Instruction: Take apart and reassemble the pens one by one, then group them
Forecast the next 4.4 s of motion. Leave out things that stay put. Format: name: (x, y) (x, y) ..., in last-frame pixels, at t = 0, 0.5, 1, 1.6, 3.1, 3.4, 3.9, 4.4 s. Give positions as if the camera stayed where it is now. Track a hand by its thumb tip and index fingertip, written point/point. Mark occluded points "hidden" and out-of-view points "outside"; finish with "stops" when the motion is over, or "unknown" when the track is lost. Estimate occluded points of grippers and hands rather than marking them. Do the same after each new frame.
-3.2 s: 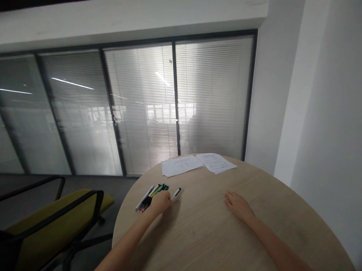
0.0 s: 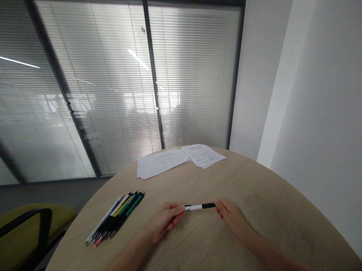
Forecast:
left hand: (187, 206)/(184, 217) (193, 211)/(189, 222) (186, 203)/(184, 224) (186, 207)/(183, 207) (189, 208)/(185, 206) (186, 203)/(182, 213) (185, 201)/(181, 208) (187, 206)/(185, 202)

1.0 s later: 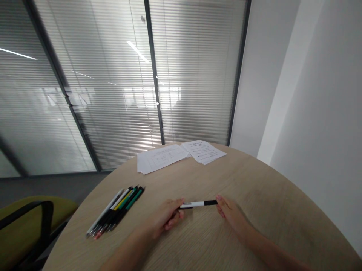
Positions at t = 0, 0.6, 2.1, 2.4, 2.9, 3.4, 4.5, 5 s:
left hand: (185, 198)/(184, 219) (186, 202)/(182, 202) (189, 203)/(185, 201) (186, 198)/(182, 208) (185, 196)/(181, 203) (187, 201)/(184, 197) (185, 196)/(183, 204) (188, 202)/(182, 197)

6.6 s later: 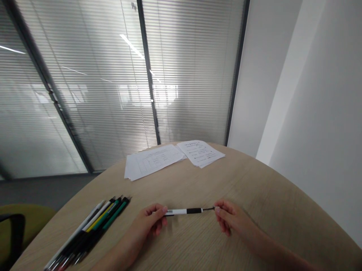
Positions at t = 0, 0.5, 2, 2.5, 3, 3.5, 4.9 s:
white pen barrel with black clip: (181, 212) (173, 205) (185, 235) (183, 232) (191, 237) (194, 235) (192, 239)
thin black ink refill: (208, 209) (209, 201) (190, 219) (186, 214) (193, 216) stops
silver pen tip cone: (216, 208) (225, 198) (214, 210) (216, 210) (216, 209) (214, 209) (212, 213)
small metal spring: hidden hidden (208, 213) (210, 211) (210, 210) (209, 211) (188, 210)
left hand: (169, 207)/(165, 218) (161, 201)/(156, 212) (177, 214)/(174, 223) (176, 213)/(175, 220) (177, 233)/(178, 229) (177, 236)/(180, 230) (184, 212)/(186, 214)
right hand: (213, 209)/(215, 215) (222, 197)/(227, 206) (216, 212)/(211, 212) (219, 212)/(214, 212) (221, 210)/(215, 211) (218, 211)/(212, 212) (218, 214)/(211, 214)

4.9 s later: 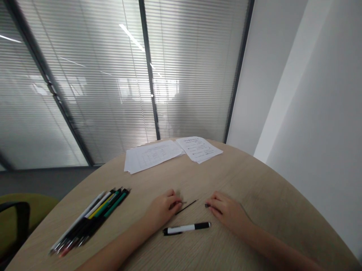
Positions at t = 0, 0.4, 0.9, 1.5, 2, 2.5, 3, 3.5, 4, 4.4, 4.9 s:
white pen barrel with black clip: (187, 228) (187, 228) (192, 217) (191, 208) (191, 204) (181, 189) (187, 203) (191, 203) (181, 201) (185, 196) (188, 189)
small white plastic pen insert: hidden hidden hidden hidden hidden hidden hidden hidden (214, 222) (214, 222) (221, 229)
left hand: (180, 204)/(182, 206) (182, 206)/(181, 212) (188, 221)/(187, 223) (184, 210)/(182, 217) (184, 205)/(179, 214) (177, 190)/(178, 199) (182, 210)/(186, 204) (185, 204)/(185, 199) (179, 190)/(173, 195) (176, 189)/(176, 191) (181, 203)/(181, 196)
right hand: (212, 207)/(206, 206) (206, 231)/(202, 225) (206, 218)/(205, 220) (210, 205)/(208, 209) (211, 202)/(209, 206) (216, 198)/(213, 195) (212, 208)/(205, 199) (208, 212)/(203, 207) (212, 201)/(207, 203) (217, 204)/(210, 209) (233, 230)/(224, 232)

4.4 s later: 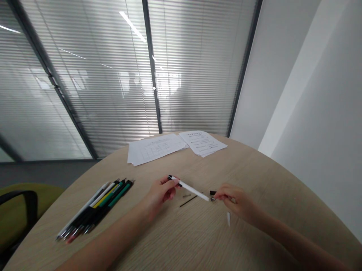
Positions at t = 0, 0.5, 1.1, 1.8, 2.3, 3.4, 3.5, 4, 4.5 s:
white pen barrel with black clip: (189, 188) (192, 181) (195, 211) (194, 209) (189, 187) (199, 198) (199, 197) (191, 187) (193, 211)
small white plastic pen insert: (228, 218) (230, 221) (222, 205) (217, 207) (215, 201) (218, 195) (217, 194) hidden hidden
left hand: (180, 180)/(180, 183) (185, 195)/(185, 188) (192, 215)/(188, 206) (194, 208)/(188, 203) (183, 192)/(182, 191) (186, 200)/(190, 200) (186, 201)/(190, 200) (188, 198)/(188, 195) (187, 203)/(188, 204)
right hand: (222, 197)/(215, 202) (238, 223)/(229, 224) (223, 210)/(213, 208) (221, 212)/(219, 216) (218, 203)/(217, 206) (225, 201)/(219, 202) (225, 201)/(217, 200) (224, 203)/(214, 196) (223, 202)/(214, 201)

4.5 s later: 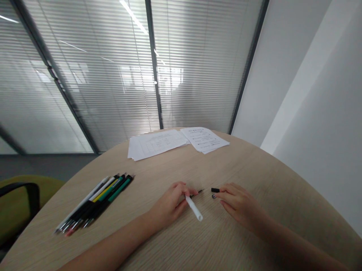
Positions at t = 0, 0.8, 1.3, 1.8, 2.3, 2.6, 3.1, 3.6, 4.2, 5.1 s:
white pen barrel with black clip: (194, 208) (194, 208) (177, 174) (183, 180) (181, 189) (182, 191) (182, 182) (183, 177) (184, 177) (189, 179)
thin black ink refill: (197, 193) (197, 193) (189, 198) (190, 204) (187, 215) (187, 216) (202, 174) (210, 167) (211, 167) (209, 172)
left hand: (188, 200)/(189, 201) (188, 200)/(189, 201) (181, 183)/(180, 181) (176, 184)/(176, 182) (179, 186)/(178, 185) (181, 186)/(178, 186) (174, 184)/(176, 182) (173, 183)/(176, 181) (173, 184)/(176, 182) (177, 185)/(182, 183)
right hand: (224, 199)/(215, 198) (220, 200)/(211, 196) (206, 191)/(201, 191) (203, 195)/(203, 199) (200, 204)/(201, 208) (201, 207)/(202, 212) (222, 173)/(217, 174) (233, 165)/(231, 169) (234, 164)/(232, 168) (225, 172)/(223, 176)

